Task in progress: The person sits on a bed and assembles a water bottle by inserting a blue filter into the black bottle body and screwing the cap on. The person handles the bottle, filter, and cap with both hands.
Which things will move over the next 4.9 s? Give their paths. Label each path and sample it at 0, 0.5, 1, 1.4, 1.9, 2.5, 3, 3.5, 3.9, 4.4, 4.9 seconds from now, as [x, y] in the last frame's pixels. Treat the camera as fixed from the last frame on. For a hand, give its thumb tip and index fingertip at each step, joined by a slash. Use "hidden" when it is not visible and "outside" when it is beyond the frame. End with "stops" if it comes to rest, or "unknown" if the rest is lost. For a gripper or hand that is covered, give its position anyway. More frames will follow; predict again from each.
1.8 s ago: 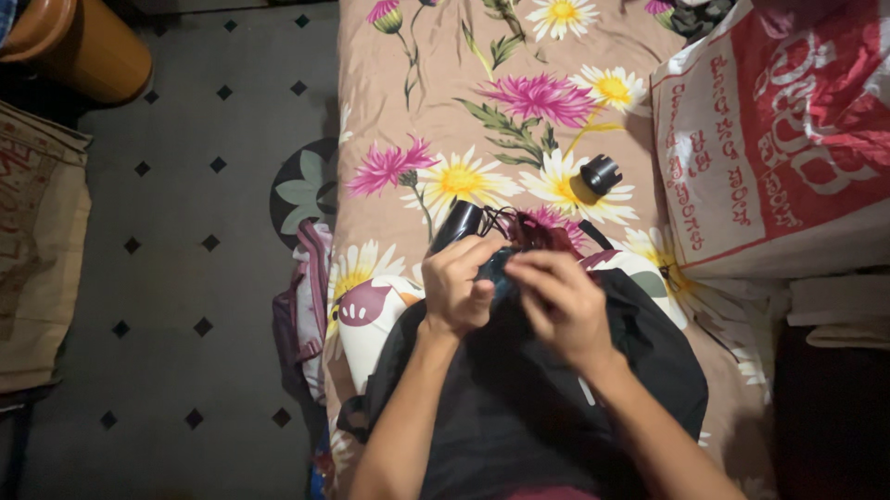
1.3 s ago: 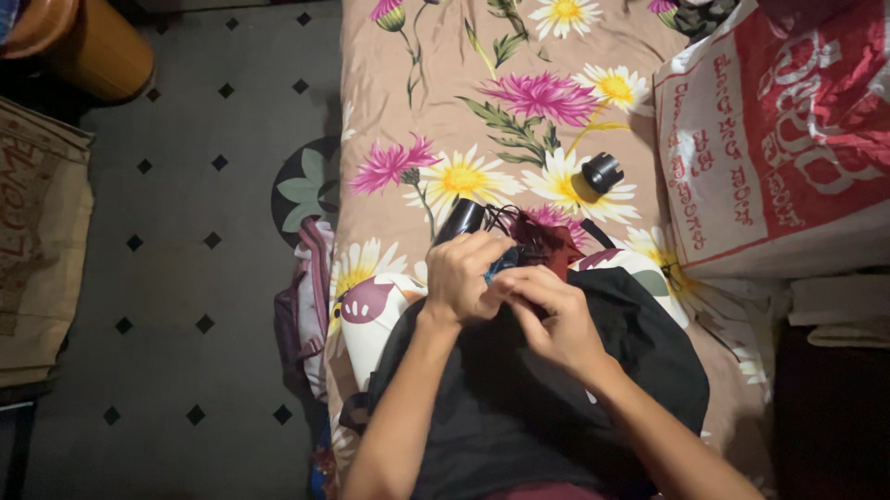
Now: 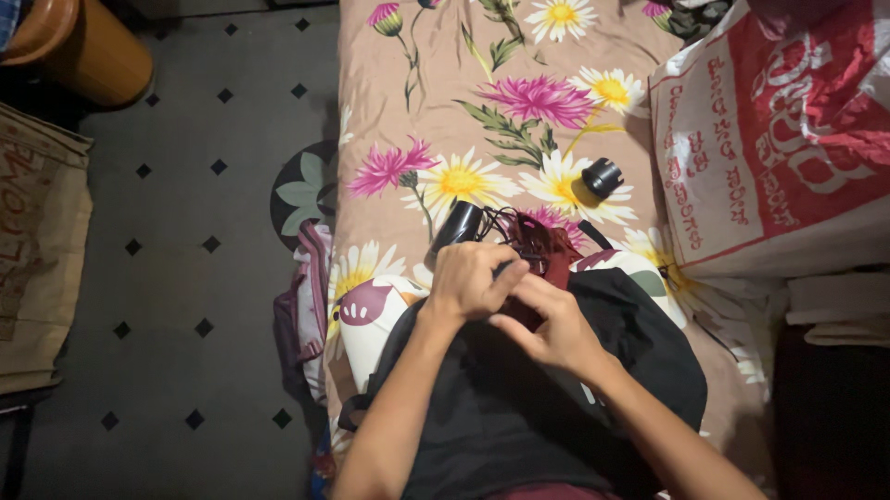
translucent blue plastic filter: hidden [497, 253] [501, 271] [491, 268] [494, 268] [497, 265] [500, 264] [510, 264] stops
left hand: [528, 266]/[514, 263] [503, 255]/[497, 228] [484, 243]/[503, 250] [477, 240]/[496, 254] [481, 241]/[501, 254] [483, 233]/[503, 247] [487, 235]/[505, 248] [499, 241]/[515, 250] [503, 245]/[517, 255] [508, 248]/[518, 253] [512, 265]/[523, 247]
right hand: [502, 323]/[503, 294] [517, 271]/[515, 265] [511, 296]/[509, 279] [516, 293]/[501, 273] [505, 296]/[500, 276] [504, 296]/[499, 276] [509, 297]/[506, 278] [525, 292]/[509, 278] [540, 290]/[516, 271] [520, 305]/[507, 290] [522, 294]/[525, 282]

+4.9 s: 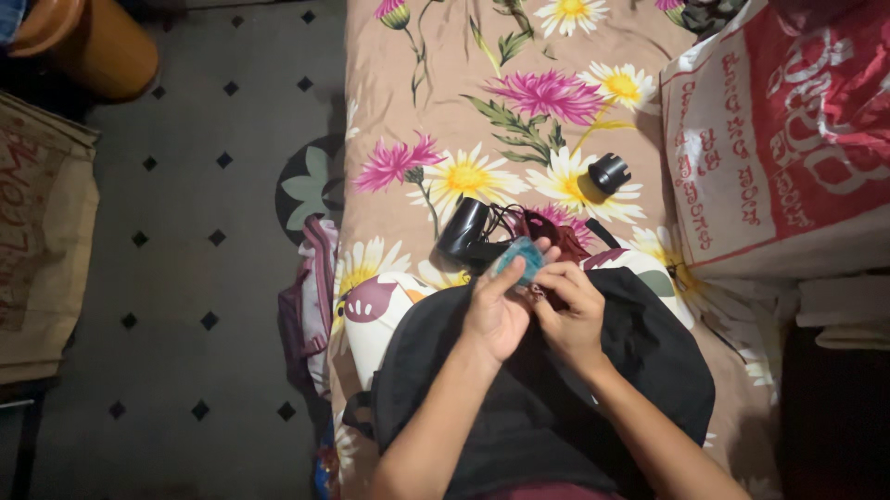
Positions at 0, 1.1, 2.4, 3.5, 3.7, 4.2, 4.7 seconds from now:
translucent blue plastic filter: [520, 261] [502, 259] [496, 250] [508, 255] [505, 252] [516, 264] [501, 264]
left hand: [519, 259]/[531, 241] [475, 230]/[502, 232] [470, 229]/[497, 225] [479, 229]/[505, 226] [476, 231]/[500, 226] [492, 237]/[523, 238] [485, 233]/[518, 247]
right hand: [529, 288]/[532, 276] [526, 293]/[526, 272] [524, 292]/[524, 274] [551, 269]/[578, 262] [533, 290]/[559, 283] [558, 270]/[587, 266] [537, 288]/[568, 284]

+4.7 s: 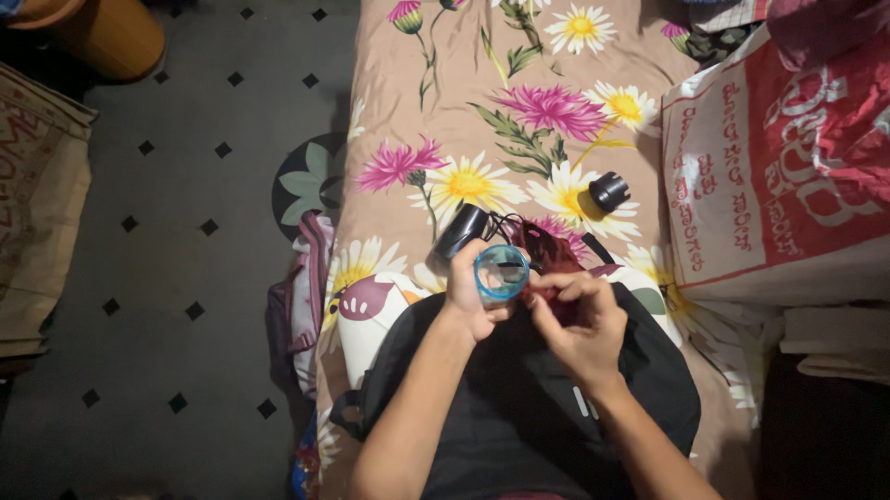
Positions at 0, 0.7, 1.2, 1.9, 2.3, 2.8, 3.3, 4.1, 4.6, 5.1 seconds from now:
translucent blue plastic filter: [501, 272] [503, 277] [521, 259] [533, 234] [533, 242] stops
dark red cloth: [553, 262] [557, 261] [566, 258] [585, 257] [583, 255] [574, 258] [579, 258] [567, 260] [573, 266] [580, 262]
left hand: [487, 241]/[518, 256] [490, 244]/[521, 266] [495, 233]/[520, 236] [523, 247]/[519, 214] [547, 265]/[524, 211] [547, 257]/[509, 220] [550, 275]/[523, 214] [536, 267]/[507, 205] [537, 270]/[513, 211] [546, 272]/[517, 215]
right hand: [535, 298]/[567, 295] [541, 285]/[573, 287] [559, 257]/[589, 257] [578, 256]/[612, 255] [579, 248]/[609, 249] [567, 265]/[596, 269] [573, 262]/[602, 265] [553, 272]/[578, 279] [562, 269]/[588, 276] [571, 262]/[596, 268]

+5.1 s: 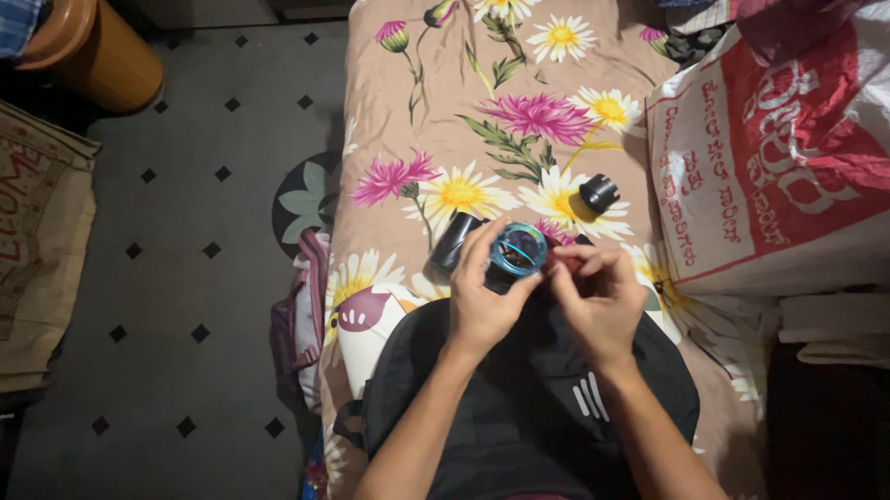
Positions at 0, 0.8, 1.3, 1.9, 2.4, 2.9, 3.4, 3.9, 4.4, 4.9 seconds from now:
translucent blue plastic filter: [519, 250] [515, 249] [502, 281] [489, 271] [521, 263] [512, 265] [517, 258] [524, 256] [503, 257] [507, 248]
dark red cloth: [567, 264] [561, 268] [549, 256] [543, 265] [568, 259] [561, 263] [566, 263] [569, 259] [550, 271] [541, 274]
left hand: [535, 275]/[503, 221] [528, 273]/[500, 216] [478, 266]/[497, 228] [449, 249]/[486, 231] [504, 279]/[506, 217] [545, 288]/[507, 235] [523, 262]/[523, 226] [532, 284]/[514, 222] [482, 238]/[525, 236] [473, 235]/[550, 241]
right hand: [559, 264]/[583, 270] [551, 274]/[577, 280] [539, 276]/[568, 279] [531, 289]/[560, 294] [562, 258]/[589, 262] [555, 275]/[586, 275] [561, 270]/[588, 272] [564, 259]/[590, 264] [540, 283]/[569, 282] [532, 278]/[555, 283]

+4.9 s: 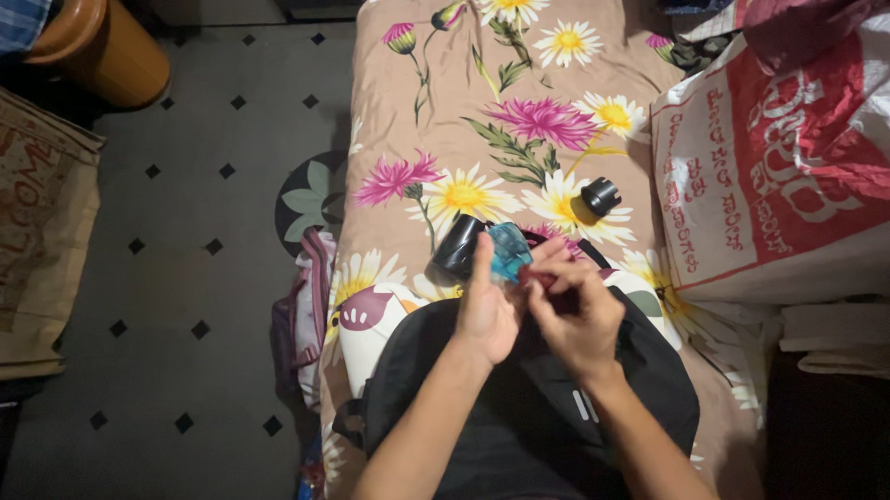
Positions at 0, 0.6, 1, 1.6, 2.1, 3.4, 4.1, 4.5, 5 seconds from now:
translucent blue plastic filter: [509, 251] [514, 258] [511, 257] [521, 257] [521, 250] [435, 126] [435, 126] [479, 238] [485, 273]
dark red cloth: [542, 278] [554, 263] [548, 263] [553, 253] [557, 252] [553, 265] [568, 445] [559, 440] [543, 282]
left hand: [476, 237]/[552, 245] [484, 241]/[520, 245] [484, 245]/[521, 243] [507, 249]/[528, 243] [506, 246]/[535, 242] [434, 205]/[434, 204] [472, 228]/[435, 203] [489, 250]/[465, 228] [470, 255]/[491, 262]
right hand: [533, 281]/[557, 287] [542, 268]/[568, 272] [538, 269]/[562, 272] [545, 254]/[564, 240] [542, 259]/[557, 246] [524, 257]/[524, 242] [507, 368]/[506, 356] [496, 361]/[495, 349] [512, 287]/[514, 274]

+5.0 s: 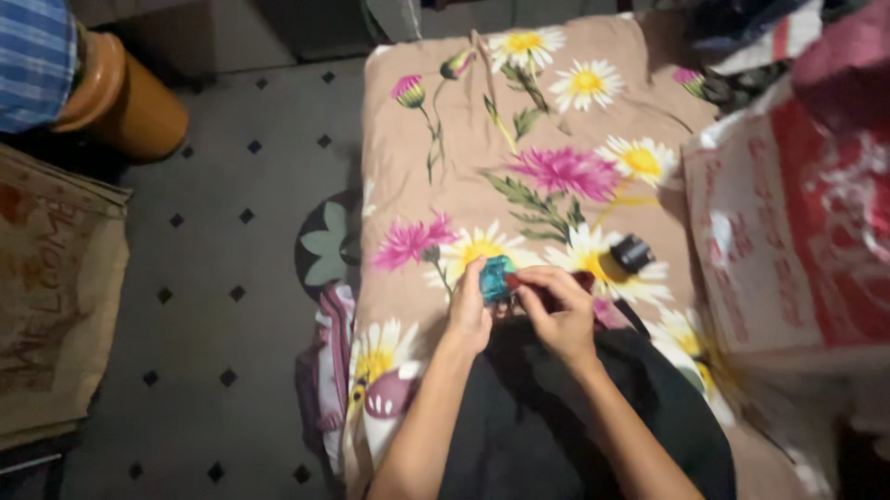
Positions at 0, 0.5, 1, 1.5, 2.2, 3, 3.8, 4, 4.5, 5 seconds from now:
translucent blue plastic filter: [496, 279] [507, 282] [519, 285] [515, 286] [470, 279] [493, 278] [499, 263] [492, 268] [490, 275] [488, 281]
dark red cloth: [553, 286] [561, 257] [558, 246] [556, 245] [538, 292] [575, 296] [580, 284] [582, 280] [573, 280] [571, 276]
black backpack: [577, 417] [577, 417] [577, 417] [577, 417] [525, 372] [541, 420] stops
left hand: [481, 260]/[502, 267] [534, 248]/[540, 251] [513, 244]/[527, 245] [505, 257]/[517, 250] [462, 254]/[462, 255] [492, 248]/[496, 250] [486, 242]/[501, 248] [481, 244]/[507, 258] [481, 252]/[498, 248] [477, 254]/[502, 258]
right hand: [523, 291]/[524, 277] [562, 275]/[560, 257] [537, 284]/[527, 268] [539, 273]/[537, 253] [542, 262]/[552, 255] [505, 298]/[498, 284] [514, 290]/[512, 274] [518, 288]/[519, 272] [515, 282]/[514, 268] [514, 290]/[510, 269]

